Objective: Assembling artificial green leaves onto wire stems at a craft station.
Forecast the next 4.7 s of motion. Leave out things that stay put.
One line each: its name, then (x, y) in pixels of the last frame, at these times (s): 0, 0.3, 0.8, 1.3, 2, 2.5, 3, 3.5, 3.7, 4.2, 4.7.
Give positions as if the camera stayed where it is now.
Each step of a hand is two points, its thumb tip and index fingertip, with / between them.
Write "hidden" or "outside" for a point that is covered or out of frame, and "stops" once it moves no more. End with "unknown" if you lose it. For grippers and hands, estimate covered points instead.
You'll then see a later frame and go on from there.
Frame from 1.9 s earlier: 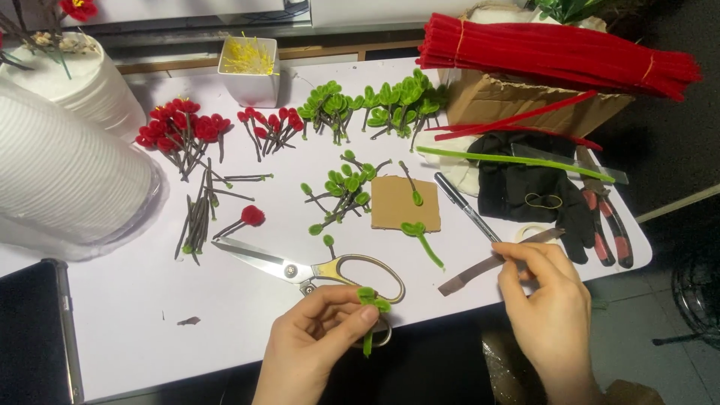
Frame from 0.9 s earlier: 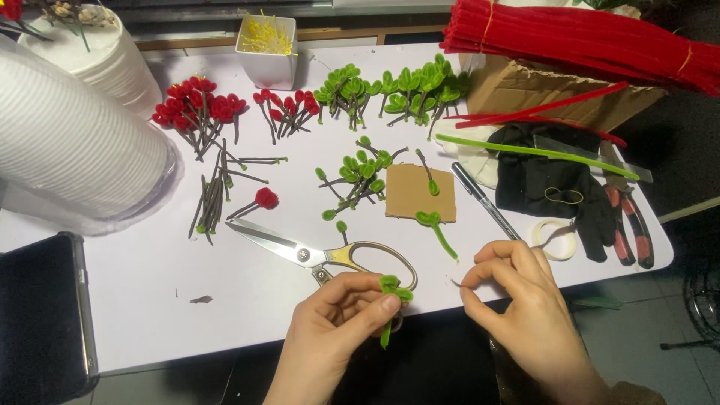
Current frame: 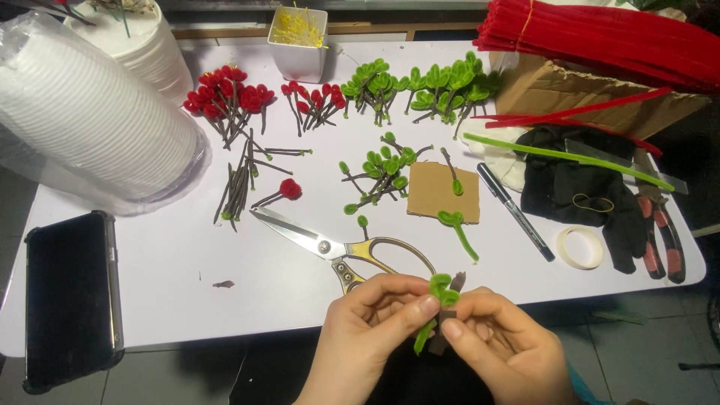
green two-leaf pipe-cleaner sprig: (438, 304) (446, 298) (458, 302) (452, 306) (465, 360) (465, 325) (473, 346) (475, 314) (460, 315) (454, 308) (463, 325)
brown floral tape strip: (449, 309) (445, 331) (450, 320) (448, 317) (463, 306) (453, 299) (459, 302) (452, 293) (456, 294) (455, 291) (460, 337)
left hand: (432, 306)/(431, 292) (435, 316)/(439, 287) (438, 316)/(442, 303) (434, 304)/(436, 303) (460, 342)/(451, 346) (446, 325)/(448, 333) (460, 353)/(459, 366) (456, 324)/(460, 309) (457, 320)/(460, 319) (449, 313)/(451, 306) (460, 317)/(465, 321)
right hand: (447, 329)/(448, 318) (464, 319)/(462, 310) (448, 317)/(460, 310) (443, 329)/(456, 296) (463, 358)/(467, 344) (454, 342)/(460, 327) (471, 362)/(464, 340) (463, 314)/(468, 318) (457, 316)/(459, 325) (457, 318)/(460, 319) (471, 328)/(439, 309)

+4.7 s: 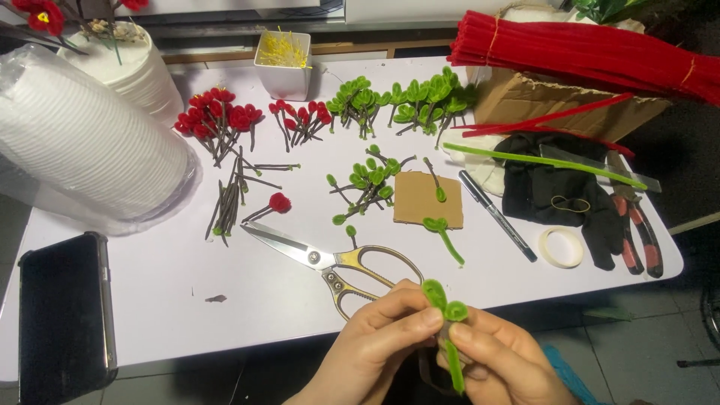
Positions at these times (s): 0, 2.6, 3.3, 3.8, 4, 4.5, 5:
green two-leaf pipe-cleaner sprig: (447, 324) (460, 383) (438, 318) (452, 345) (447, 332) (451, 333) (447, 326)
brown floral tape strip: (443, 336) hidden hidden (449, 358) (448, 339) stops
left hand: (441, 315)/(445, 319) (448, 392)/(460, 377) (439, 322)/(437, 320) (452, 329)/(454, 335) (445, 316)/(448, 325) (449, 323)/(449, 326) (445, 312)/(435, 323)
right hand: (456, 328)/(426, 311) (436, 399)/(420, 388) (444, 331)/(443, 340) (457, 347)/(425, 334) (461, 349)/(446, 343) (460, 346)/(459, 340) (456, 350)/(456, 349)

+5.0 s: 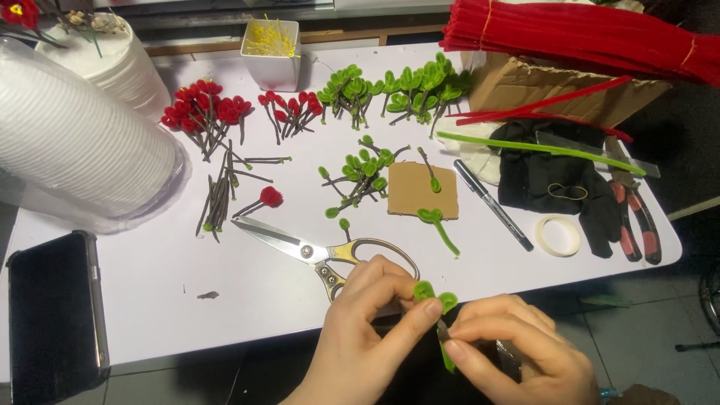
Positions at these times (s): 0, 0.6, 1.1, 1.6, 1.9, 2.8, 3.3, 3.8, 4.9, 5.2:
green two-leaf pipe-cleaner sprig: (439, 317) (440, 319) (453, 338) (458, 318) (434, 300) (441, 310) (452, 338) (443, 294) (455, 333) (458, 332)
brown floral tape strip: (444, 333) (442, 328) (455, 349) (473, 365) (475, 345) (482, 345) (454, 353) hidden (454, 347) (459, 346)
left hand: (436, 303)/(426, 314) (436, 306)/(426, 318) (452, 323)/(450, 328) (452, 330)/(448, 305) (438, 309)/(438, 305) (441, 313)/(442, 309) (447, 330)/(455, 333) (442, 305)/(443, 295) (445, 319)/(453, 331) (439, 308)/(458, 316)
right hand: (448, 341)/(448, 340) (449, 324)/(449, 330) (466, 347)/(452, 350) (461, 330)/(454, 321) (442, 316)/(441, 319) (438, 321)/(442, 324) (460, 345)/(444, 349) (451, 307)/(443, 317) (459, 346)/(452, 354) (461, 341)/(450, 346)

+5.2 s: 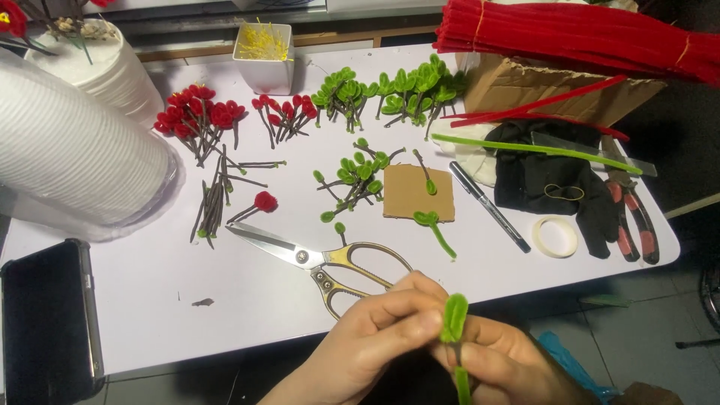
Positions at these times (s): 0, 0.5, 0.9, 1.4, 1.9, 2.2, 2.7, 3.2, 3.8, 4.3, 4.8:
green two-leaf pipe-cleaner sprig: (456, 340) (447, 310) (445, 321) (450, 316) (444, 330) (436, 309) (438, 311) (442, 327) (432, 309) stops
brown floral tape strip: (457, 354) (470, 344) (479, 337) (485, 336) (479, 387) (478, 369) (476, 342) (479, 365) (475, 346) stops
left hand: (436, 317)/(455, 324) (449, 322)/(443, 310) (443, 318)/(441, 324) (446, 330)/(458, 305) (442, 322)/(461, 330) (454, 327)/(449, 315) (457, 344)/(455, 319) (450, 332)/(471, 346) (442, 319)/(460, 327) (441, 316)/(453, 323) (450, 324)/(448, 325)
right hand: (460, 347)/(448, 352) (451, 321)/(455, 327) (451, 337)/(440, 325) (456, 335)/(448, 324) (449, 343)/(434, 337) (445, 324)/(451, 326) (444, 341)/(439, 334) (449, 349)/(449, 350) (447, 336)/(431, 321) (449, 338)/(427, 324) (447, 336)/(431, 319)

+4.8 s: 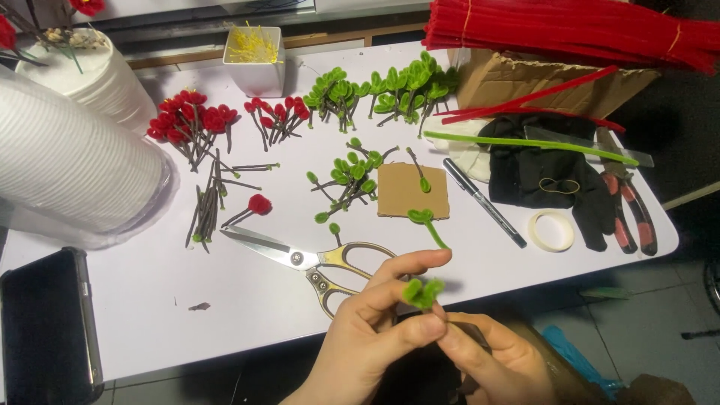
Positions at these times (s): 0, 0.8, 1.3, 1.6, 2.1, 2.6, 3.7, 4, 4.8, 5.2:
green two-leaf pipe-cleaner sprig: (424, 301) (422, 303) (428, 297) (441, 315) (441, 313) (424, 292) (432, 295) (442, 286) (426, 287) (425, 299)
brown floral tape strip: (471, 335) (464, 337) (466, 334) (470, 343) (471, 353) (444, 332) (460, 389) (459, 381) (465, 386) hidden
left hand: (441, 319)/(438, 320) (428, 315)/(451, 324) (433, 319)/(436, 328) (436, 330)/(457, 334) (441, 330)/(457, 349) (430, 312)/(442, 321) (429, 317)/(449, 334) (443, 329)/(441, 312) (423, 326)/(419, 315) (419, 321)/(422, 312)
right hand: (443, 331)/(427, 315) (441, 332)/(456, 363) (447, 333)/(476, 371) (449, 344)/(447, 360) (447, 336)/(473, 372) (451, 329)/(433, 326) (440, 343)/(454, 350) (440, 339)/(436, 326) (437, 342)/(419, 328) (426, 330)/(425, 334)

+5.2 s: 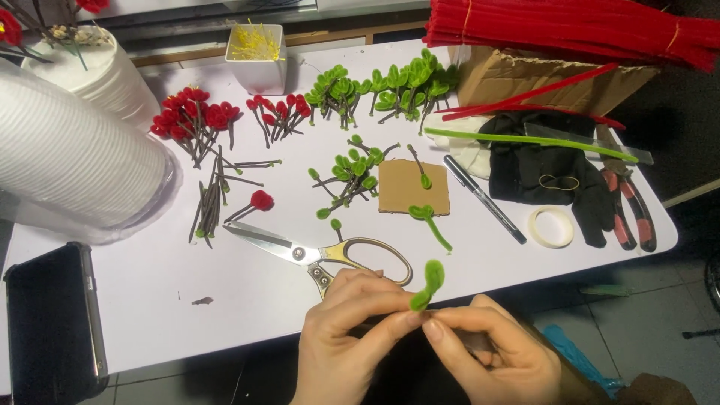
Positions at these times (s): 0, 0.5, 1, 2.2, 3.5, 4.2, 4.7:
green two-leaf pipe-cleaner sprig: (426, 292) (360, 242) (355, 244) (334, 79) hidden hidden hidden
brown floral tape strip: hidden hidden hidden hidden (428, 288) (439, 300) (460, 305)
green two-leaf pipe-cleaner sprig: (429, 222) (429, 222) (429, 222) (429, 222) (405, 264) (390, 264) (422, 280)
left hand: (421, 313)/(423, 305) (370, 277)/(385, 265) (366, 283)/(347, 229) (336, 86)/(327, 103) (381, 310)/(404, 280) (382, 297)/(384, 273) (405, 318)/(411, 294)
right hand: (427, 323)/(427, 327) (478, 345)/(470, 331) unknown

